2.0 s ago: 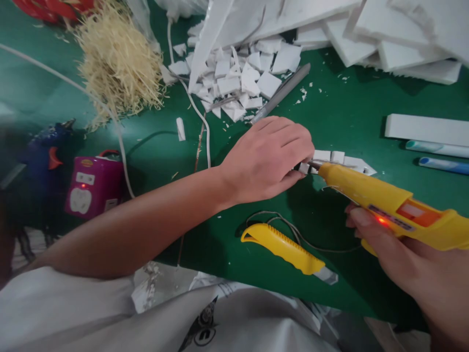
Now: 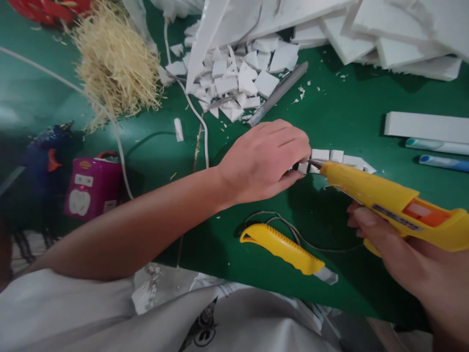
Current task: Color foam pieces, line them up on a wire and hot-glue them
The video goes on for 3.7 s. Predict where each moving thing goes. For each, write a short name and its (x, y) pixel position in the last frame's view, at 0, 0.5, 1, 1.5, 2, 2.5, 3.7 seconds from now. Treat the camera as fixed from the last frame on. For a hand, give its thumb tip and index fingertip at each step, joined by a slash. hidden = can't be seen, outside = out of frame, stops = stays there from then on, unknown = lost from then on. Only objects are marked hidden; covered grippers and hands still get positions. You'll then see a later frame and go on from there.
yellow hot glue gun: (396, 207) (415, 202) (428, 200) (406, 209) (383, 208) (376, 203) (372, 204)
left hand: (299, 170)/(300, 165) (296, 169)/(322, 146) (298, 174)/(324, 145) (282, 168)/(307, 139) (275, 161)/(282, 155) (277, 158)/(280, 159) (283, 155)/(280, 160)
right hand: (349, 212)/(351, 205) (371, 212)/(373, 208) (394, 217)/(378, 221) (358, 219)/(359, 212) (336, 219)/(341, 211) (331, 209)/(337, 219) (327, 208)/(337, 223)

